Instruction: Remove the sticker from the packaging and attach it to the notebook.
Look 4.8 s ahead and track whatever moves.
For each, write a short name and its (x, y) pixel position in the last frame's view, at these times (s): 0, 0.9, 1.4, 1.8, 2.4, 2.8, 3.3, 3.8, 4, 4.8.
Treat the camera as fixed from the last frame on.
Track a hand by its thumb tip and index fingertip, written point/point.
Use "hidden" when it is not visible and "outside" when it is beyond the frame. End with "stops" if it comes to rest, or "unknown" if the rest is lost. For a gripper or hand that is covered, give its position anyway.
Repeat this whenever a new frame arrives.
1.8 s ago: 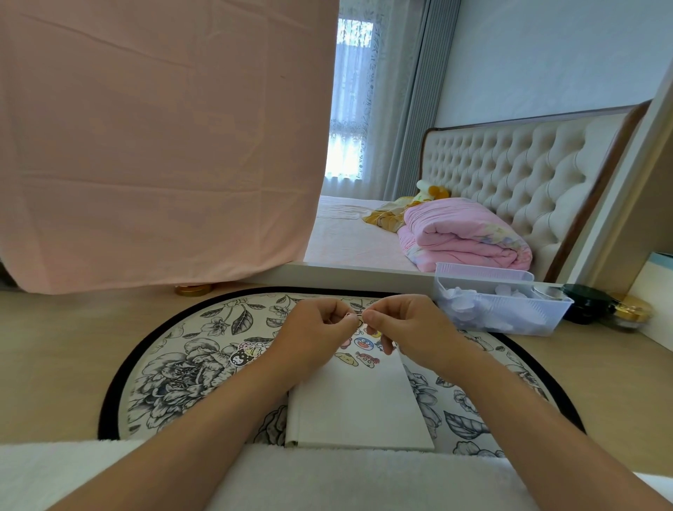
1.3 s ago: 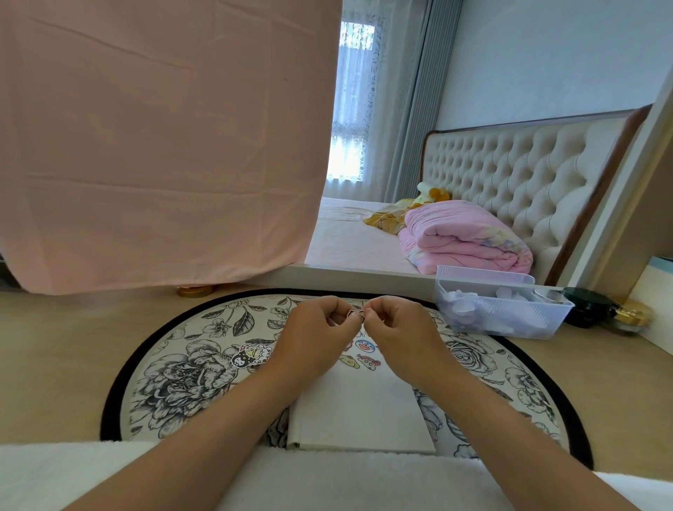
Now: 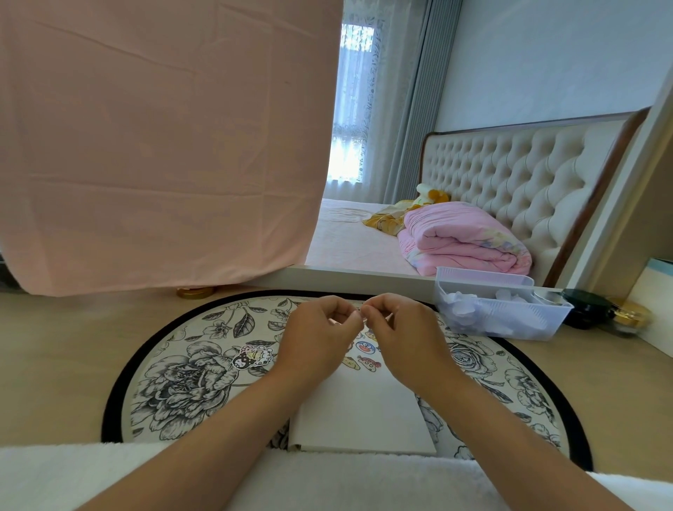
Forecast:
yellow cartoon sticker: (361, 314) (369, 308) (406, 289) (434, 285) (409, 299) (367, 309) (373, 316) (379, 322) (377, 321) (371, 310)
left hand: (358, 311)/(362, 321) (369, 305)/(371, 314) (408, 286)/(405, 291) (426, 283)/(427, 293) (396, 299)/(401, 306) (362, 310)/(357, 316) (366, 308)/(357, 320) (363, 304)/(368, 301) (366, 309)/(369, 314) (364, 307)/(367, 312)
right hand: (365, 305)/(358, 313) (370, 302)/(366, 308) (409, 282)/(408, 290) (484, 270)/(479, 281) (419, 284)/(414, 275) (373, 296)/(378, 318) (371, 308)/(373, 337) (383, 314)/(385, 334) (384, 312)/(390, 333) (377, 310)/(377, 317)

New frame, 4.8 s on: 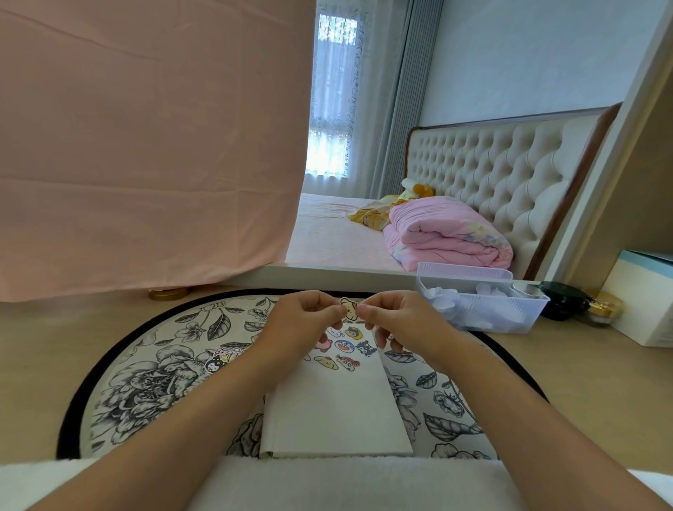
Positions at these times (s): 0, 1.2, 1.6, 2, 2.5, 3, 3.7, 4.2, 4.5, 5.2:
yellow cartoon sticker: (349, 309) (371, 363) (370, 366) (371, 368) (372, 369) (372, 368) (372, 369) (374, 369) (372, 368) (367, 366)
left hand: (342, 305)/(344, 311) (359, 359)/(359, 332) (359, 358)/(360, 331) (358, 362)/(375, 357) (355, 363)/(374, 358) (354, 365)/(373, 359) (369, 375)/(370, 366) (373, 380)/(373, 367) (292, 336)/(302, 319) (223, 361)/(231, 342)
right hand: (355, 309)/(355, 316) (371, 357)/(389, 376) (372, 361)/(381, 378) (373, 362)/(386, 376) (393, 353)/(383, 338) (382, 387)/(372, 375) (382, 393)/(369, 362) (379, 391)/(378, 384) (346, 361)/(336, 343) (216, 361)/(227, 344)

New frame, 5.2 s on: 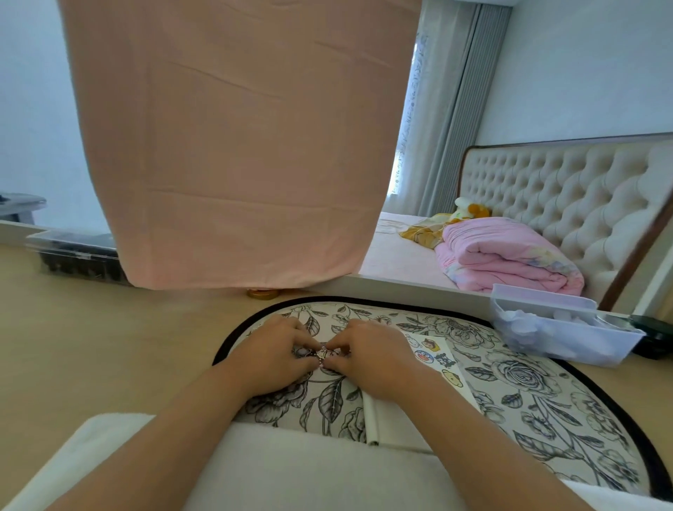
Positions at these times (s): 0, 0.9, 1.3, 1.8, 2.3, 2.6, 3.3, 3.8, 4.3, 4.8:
white and pink cartoon sticker: (326, 353) (345, 338) (339, 330) (341, 330) (362, 317) (396, 308) (394, 319) (402, 306) (403, 311) (395, 314)
left hand: (322, 358)/(326, 341) (329, 344)/(336, 335) (330, 326)/(335, 322) (334, 334)/(341, 320) (362, 313)/(362, 318) (396, 305)/(398, 314) (392, 307)/(397, 313) (398, 299)/(400, 306) (402, 305)/(403, 312) (389, 305)/(393, 314)
right hand: (318, 356)/(322, 343) (339, 340)/(341, 330) (338, 339)/(345, 333) (350, 333)/(346, 330) (370, 316)/(369, 320) (404, 306)/(402, 308) (398, 312)/(394, 312) (407, 293)/(405, 302) (404, 310)/(399, 312) (400, 304)/(394, 312)

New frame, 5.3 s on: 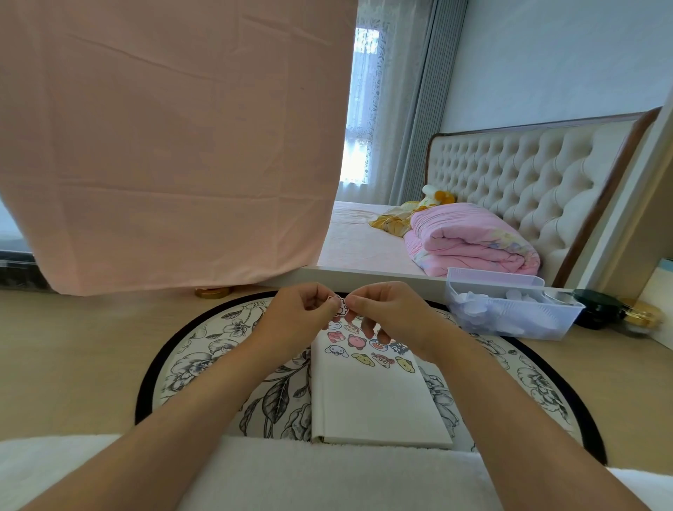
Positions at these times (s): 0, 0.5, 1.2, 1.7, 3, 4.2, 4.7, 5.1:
white and pink cartoon sticker: (341, 307) (340, 308) (341, 309) (337, 309) (388, 298) (423, 303) (358, 327) (337, 336)
left hand: (337, 299)/(341, 308) (338, 303)/(341, 314) (341, 298)/(340, 302) (332, 297)/(339, 309) (382, 294)/(384, 302) (419, 299)/(415, 307) (356, 343)/(338, 342) (328, 322)/(334, 333)
right hand: (349, 300)/(342, 310) (346, 302)/(344, 317) (347, 302)/(339, 314) (343, 300)/(335, 313) (393, 289)/(390, 297) (429, 279)/(428, 310) (369, 332)/(365, 348) (345, 328)/(353, 351)

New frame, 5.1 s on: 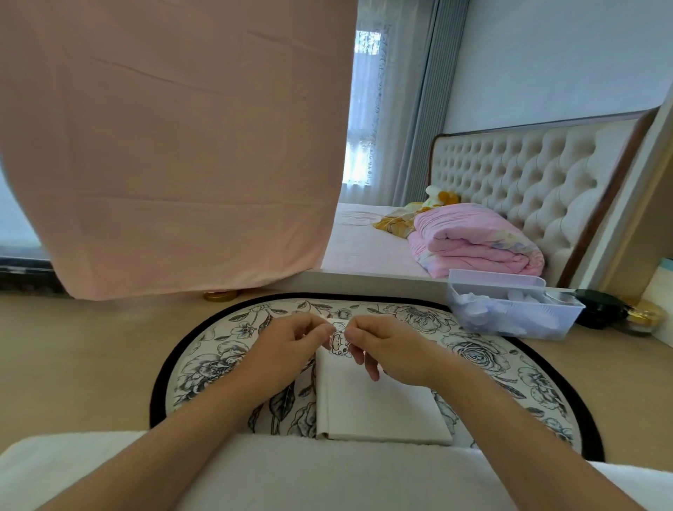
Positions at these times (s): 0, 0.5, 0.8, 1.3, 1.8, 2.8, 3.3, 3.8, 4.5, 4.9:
white and pink cartoon sticker: (340, 337) (332, 329) (339, 323) (346, 352) (341, 364) stops
left hand: (331, 324)/(337, 334) (322, 324)/(326, 327) (332, 329)/(331, 324) (338, 371)/(339, 329) (339, 378)/(339, 331) (336, 374)/(343, 371) (338, 378)/(342, 367) (341, 383)/(355, 374) (341, 384)/(336, 375) (285, 327)/(297, 308)
right hand: (347, 329)/(355, 352) (339, 329)/(342, 338) (344, 321)/(343, 331) (351, 348)/(354, 359) (341, 358)/(360, 369) (349, 373)/(334, 358) (350, 380)/(344, 371) (357, 382)/(338, 358) (354, 385)/(343, 372) (349, 363)/(338, 341)

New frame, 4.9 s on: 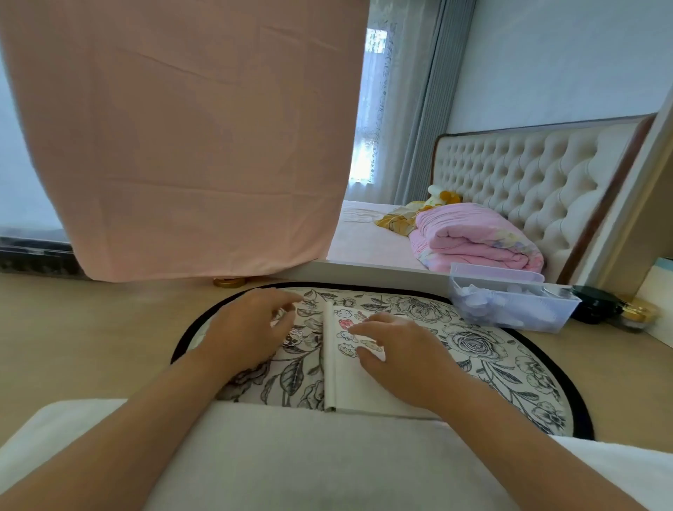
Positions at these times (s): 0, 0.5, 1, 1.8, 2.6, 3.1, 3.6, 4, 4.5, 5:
black and white cartoon sticker: hidden (279, 335) (292, 319) (321, 315) (367, 316) (369, 318) (365, 316) (362, 315) stops
left hand: (294, 310)/(305, 293) (272, 331)/(282, 322) (279, 323)/(288, 319) (301, 304)/(310, 303) (363, 305)/(366, 309) (368, 307)/(370, 312) (363, 310)/(366, 319) (363, 306)/(362, 313) (355, 307)/(357, 317) (355, 309)/(356, 318)
right hand: (355, 344)/(344, 324) (274, 336)/(283, 329) (284, 329)/(295, 333) (315, 327)/(324, 314) (369, 309)/(367, 308) (378, 310)/(371, 312) (369, 312)/(367, 315) (364, 304)/(362, 311) (365, 302)/(359, 314) (365, 305)/(362, 317)

